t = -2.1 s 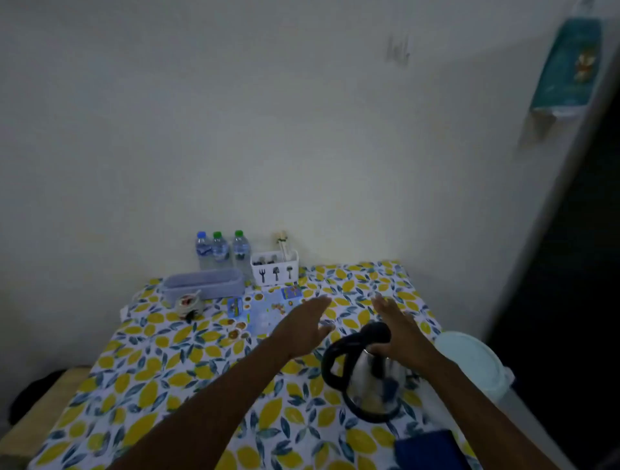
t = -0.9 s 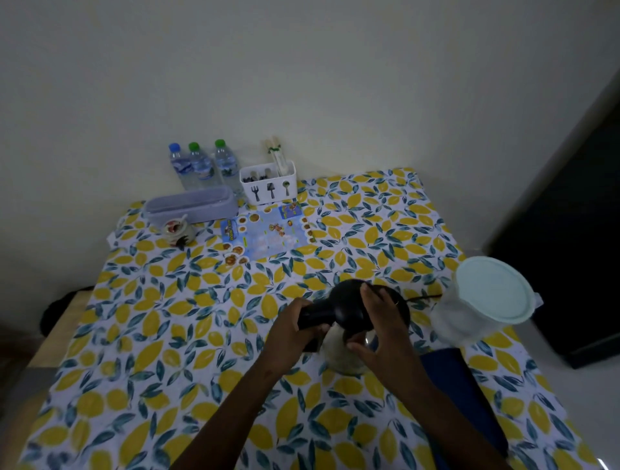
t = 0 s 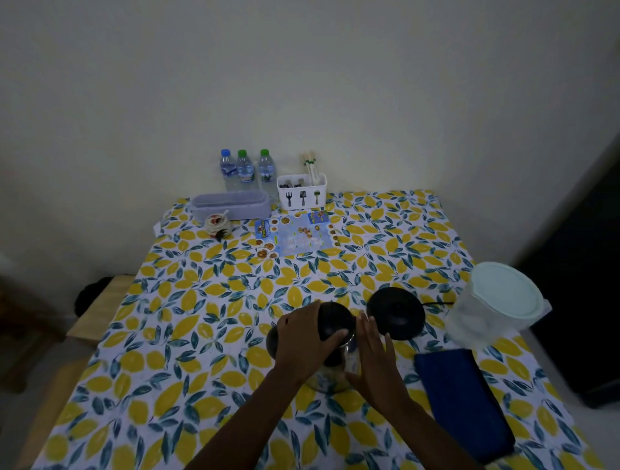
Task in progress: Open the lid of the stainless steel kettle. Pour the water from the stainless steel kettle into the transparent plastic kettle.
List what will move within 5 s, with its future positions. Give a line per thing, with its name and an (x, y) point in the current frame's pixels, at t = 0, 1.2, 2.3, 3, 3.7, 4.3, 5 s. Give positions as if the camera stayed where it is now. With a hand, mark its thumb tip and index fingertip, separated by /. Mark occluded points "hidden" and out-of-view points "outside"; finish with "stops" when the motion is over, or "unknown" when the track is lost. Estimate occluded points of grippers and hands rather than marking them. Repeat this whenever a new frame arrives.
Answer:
transparent plastic jug with mint lid: (494, 306) (494, 306) (495, 301) (487, 302) (412, 308) (391, 295) (391, 290)
left hand: (343, 328)/(318, 299) (285, 322)/(282, 297) (525, 325)/(508, 279) (521, 328)/(507, 280) (433, 327)/(406, 277) (410, 314)/(359, 273) (409, 308)/(358, 269)
right hand: (336, 374)/(357, 321) (346, 375)/(366, 328) (540, 293)/(532, 294) (532, 288)/(531, 286) (423, 270)/(429, 266) (379, 259)/(385, 250) (377, 254)/(383, 246)

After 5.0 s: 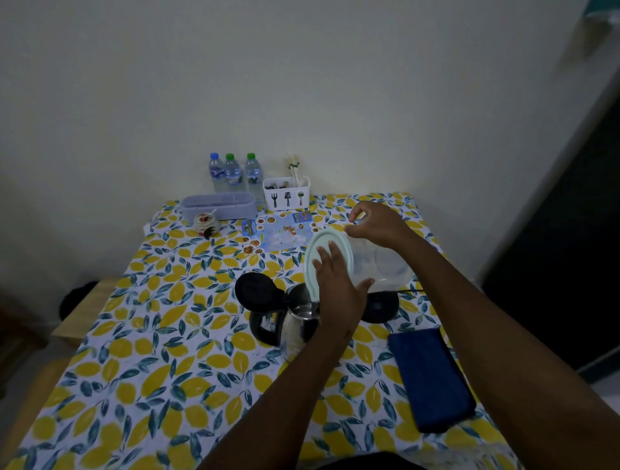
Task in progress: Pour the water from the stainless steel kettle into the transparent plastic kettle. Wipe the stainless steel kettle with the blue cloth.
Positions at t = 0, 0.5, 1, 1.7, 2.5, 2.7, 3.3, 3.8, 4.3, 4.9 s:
stainless steel kettle: (296, 323) (296, 323) (296, 323) (296, 323) (296, 323) (296, 323) (296, 323) (296, 323) (308, 324) (313, 331)
transparent plastic jug with mint lid: (358, 264) (357, 262) (357, 261) (383, 279) (441, 276) (444, 275) (452, 280) stops
left hand: (373, 277)/(330, 245) (371, 275)/(328, 244) (371, 276)/(328, 243) (399, 297)/(377, 251) (456, 294)/(455, 253) (461, 292)/(458, 256) (457, 297)/(455, 268) (356, 309)/(351, 283) (268, 304)/(238, 278) (330, 309)/(318, 280)
right hand: (346, 231)/(351, 224) (343, 230)/(349, 224) (344, 229)/(350, 223) (396, 247)/(403, 251) (468, 256)/(473, 262) (473, 258)/(472, 261) (487, 288)/(496, 277) (366, 329)/(387, 289) (314, 339)/(339, 292) (326, 338)/(346, 299)

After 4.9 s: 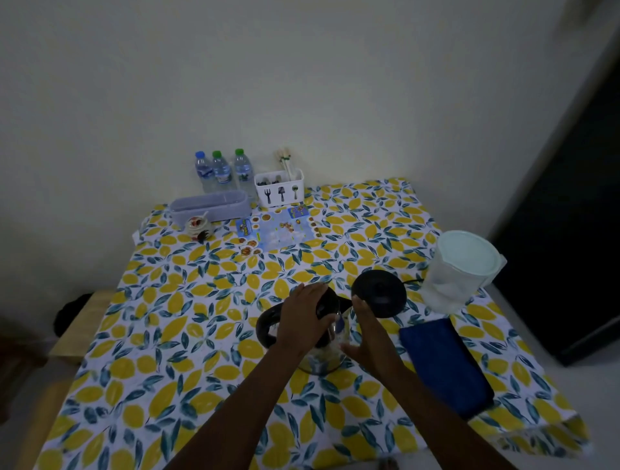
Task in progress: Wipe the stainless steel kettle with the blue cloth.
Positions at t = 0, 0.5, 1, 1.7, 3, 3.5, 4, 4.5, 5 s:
stainless steel kettle: (323, 334) (315, 326) (315, 326) (323, 327) (314, 327) (317, 334) (319, 326) stops
blue cloth: (447, 365) (447, 365) (446, 363) (377, 313) (335, 314) (326, 303) (348, 307) (337, 342) (330, 373)
left hand: (340, 313)/(325, 283) (386, 330)/(384, 306) (394, 353)/(394, 334) (333, 312)/(328, 294) (325, 319)/(306, 291) (321, 323)/(306, 297) (322, 321)/(304, 293) (318, 324)/(300, 293) (307, 327)/(294, 301)
right hand: (338, 343)/(355, 300) (391, 358)/(403, 324) (430, 364)/(434, 344) (379, 298)/(379, 280) (321, 282)/(317, 276) (323, 311)/(313, 304) (318, 274)/(318, 280) (346, 317)/(344, 307) (340, 365)/(354, 337)

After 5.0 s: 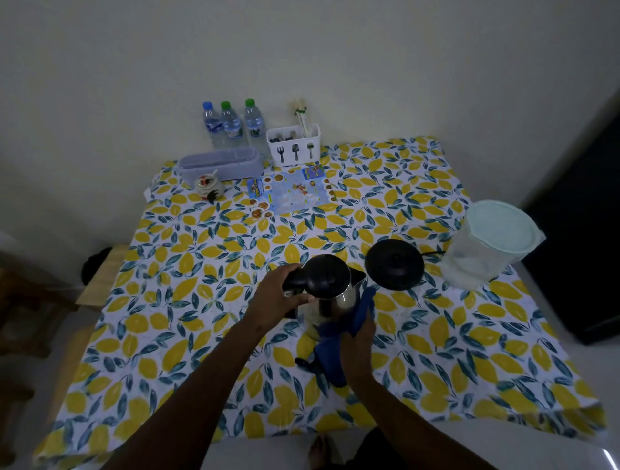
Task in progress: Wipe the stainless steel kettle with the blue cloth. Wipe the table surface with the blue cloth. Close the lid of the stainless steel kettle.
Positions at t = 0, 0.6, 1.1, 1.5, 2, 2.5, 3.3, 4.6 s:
stainless steel kettle: (325, 294) (320, 269) (315, 263) stops
blue cloth: (337, 344) (381, 302) (371, 322) (326, 346) (333, 356) (378, 330) (477, 344) (459, 312)
left hand: (314, 299)/(302, 271) (299, 267)/(285, 265) (287, 271)/(278, 261) (274, 355)/(260, 331) (284, 385)/(262, 342) (285, 382)/(263, 342) (388, 366)/(376, 331) (293, 262)/(283, 261)
right hand: (348, 337)/(364, 310) (376, 311)/(384, 284) (346, 329)/(347, 311) (319, 361)/(309, 343) (325, 378)/(317, 356) (372, 341)/(366, 317) (444, 347)/(458, 328) (313, 274)/(310, 229)

